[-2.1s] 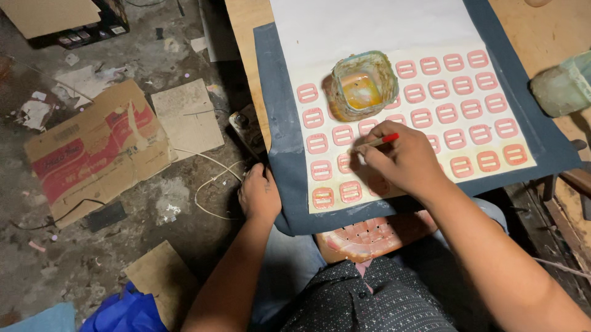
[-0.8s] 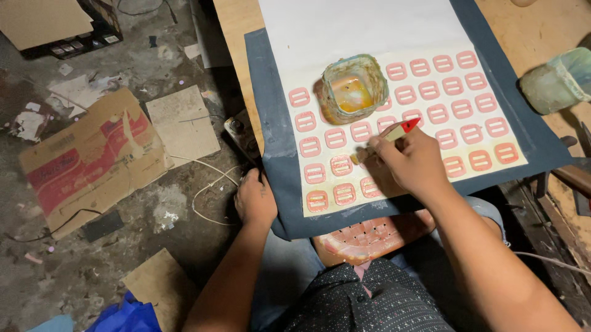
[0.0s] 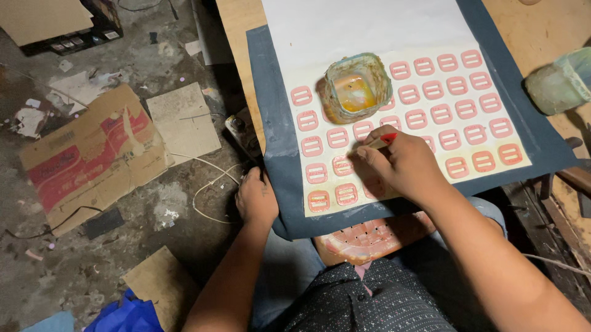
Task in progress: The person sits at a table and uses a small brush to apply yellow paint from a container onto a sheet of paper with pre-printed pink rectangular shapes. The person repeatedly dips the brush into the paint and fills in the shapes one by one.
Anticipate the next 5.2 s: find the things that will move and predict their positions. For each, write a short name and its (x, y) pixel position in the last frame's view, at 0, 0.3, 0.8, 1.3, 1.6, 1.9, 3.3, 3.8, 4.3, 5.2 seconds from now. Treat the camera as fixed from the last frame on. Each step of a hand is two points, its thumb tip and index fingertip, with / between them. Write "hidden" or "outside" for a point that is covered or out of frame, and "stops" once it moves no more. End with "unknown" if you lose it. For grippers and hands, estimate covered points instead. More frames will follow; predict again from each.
small paintbrush with red-tipped wooden handle: (375, 145) (376, 136) (350, 139) (358, 168) (350, 171) (345, 158) (375, 167) (374, 156) (385, 173) (365, 137)
left hand: (267, 167)/(264, 176) (267, 166)/(264, 175) (267, 169)/(263, 175) (268, 165)/(264, 172) (267, 166)/(263, 173) (267, 167)/(264, 176) (268, 171)/(263, 176) (264, 165)/(262, 170) (286, 206)/(272, 191) (294, 207)/(300, 205)
right hand: (361, 152)/(363, 147) (363, 145)/(374, 141) (343, 149)/(342, 141) (353, 182)/(350, 173) (345, 182)/(343, 172) (341, 168)/(338, 158) (362, 175)/(364, 170) (365, 164)/(366, 157) (382, 184)/(372, 179) (356, 146)/(354, 134)

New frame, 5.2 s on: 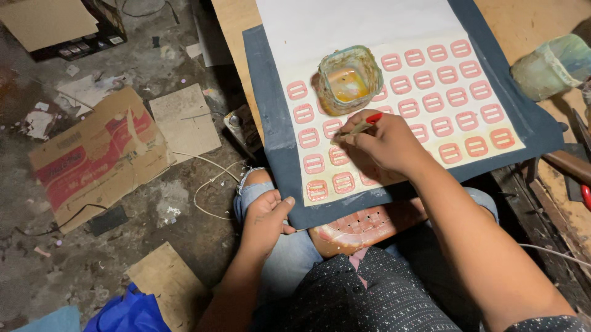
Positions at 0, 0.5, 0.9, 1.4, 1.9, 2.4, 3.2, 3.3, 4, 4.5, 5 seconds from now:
small paintbrush with red-tipped wooden handle: (357, 128) (340, 159) (374, 167) (377, 149) (365, 163) (383, 135) (391, 138) (384, 144) (365, 155) (359, 164) (380, 126)
right hand: (349, 137)/(347, 126) (332, 170)/(335, 156) (373, 179)/(365, 167) (371, 159)/(371, 153) (361, 173)/(359, 161) (371, 143)/(370, 148) (377, 138)/(374, 143) (372, 146)/(370, 147) (349, 158)/(356, 162) (346, 166)/(354, 165) (365, 130)/(372, 132)

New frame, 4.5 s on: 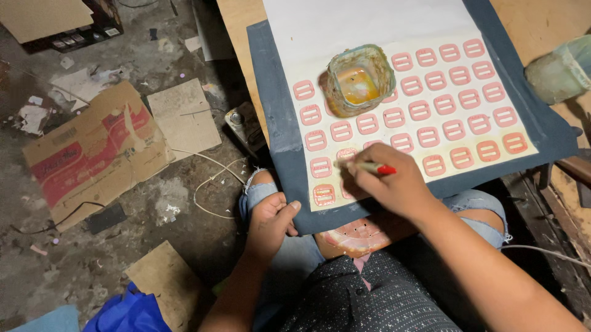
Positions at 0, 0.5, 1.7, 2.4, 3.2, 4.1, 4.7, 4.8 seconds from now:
small paintbrush with red-tipped wooden handle: (367, 167) (387, 127) (387, 135) (373, 140) (390, 140) (400, 139) (370, 72) (373, 71)
right hand: (353, 169)/(361, 167) (372, 132)/(378, 133) (373, 131)/(376, 143) (360, 135)/(363, 146) (374, 140)/(380, 151) (389, 141)/(388, 130) (354, 84)/(362, 70) (358, 89)/(368, 78)

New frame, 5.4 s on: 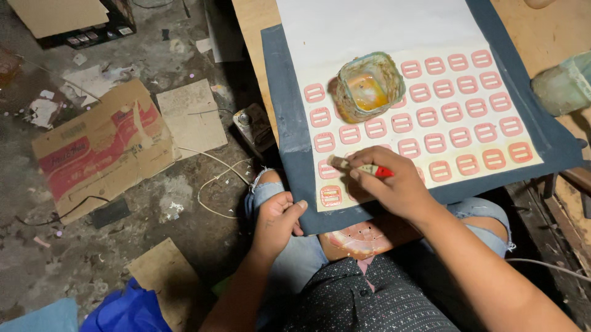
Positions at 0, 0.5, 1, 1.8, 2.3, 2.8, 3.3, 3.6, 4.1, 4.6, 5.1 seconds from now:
small paintbrush with red-tipped wooden handle: (361, 167) (354, 165) (367, 142) (416, 70) (355, 138) (329, 151) (337, 171) (356, 187) (365, 170) (350, 158) (354, 157)
right hand: (356, 176)/(355, 167) (349, 175)/(345, 167) (364, 144)/(365, 145) (399, 67)/(406, 64) (348, 146)/(361, 139) (328, 159)/(323, 150) (340, 182)/(333, 172) (360, 198)/(356, 189) (367, 182)/(364, 173) (345, 159)/(351, 152) (351, 160)/(354, 157)

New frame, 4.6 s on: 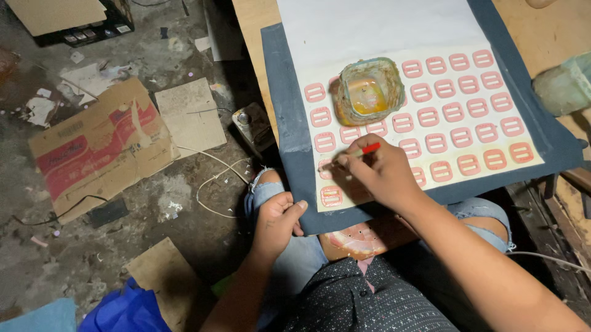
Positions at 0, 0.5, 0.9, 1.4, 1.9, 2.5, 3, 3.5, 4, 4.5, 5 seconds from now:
small paintbrush with red-tipped wooden handle: (350, 158) (354, 157) (348, 163) (363, 162) (346, 166) (362, 170) (383, 85) (423, 77) (359, 167) (354, 167) (353, 181)
right hand: (345, 159)/(351, 152) (351, 160)/(354, 157) (344, 166)/(347, 160) (367, 170)/(359, 163) (348, 174)/(341, 167) (361, 182)/(354, 173) (375, 92)/(378, 77) (403, 84)/(412, 72) (356, 177)/(357, 166) (352, 173)/(351, 165) (352, 195)/(350, 182)

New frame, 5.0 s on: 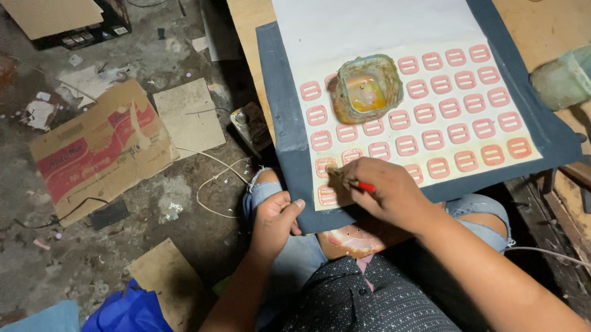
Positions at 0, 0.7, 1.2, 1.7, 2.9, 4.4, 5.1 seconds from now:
small paintbrush with red-tipped wooden handle: (351, 179) (353, 159) (344, 164) (356, 145) (362, 148) stops
right hand: (350, 193)/(348, 180) (354, 170)/(351, 162) (347, 176)/(343, 165) (349, 151)/(354, 144) (356, 152)/(361, 141) (354, 147)/(360, 149) (357, 151)/(357, 155)

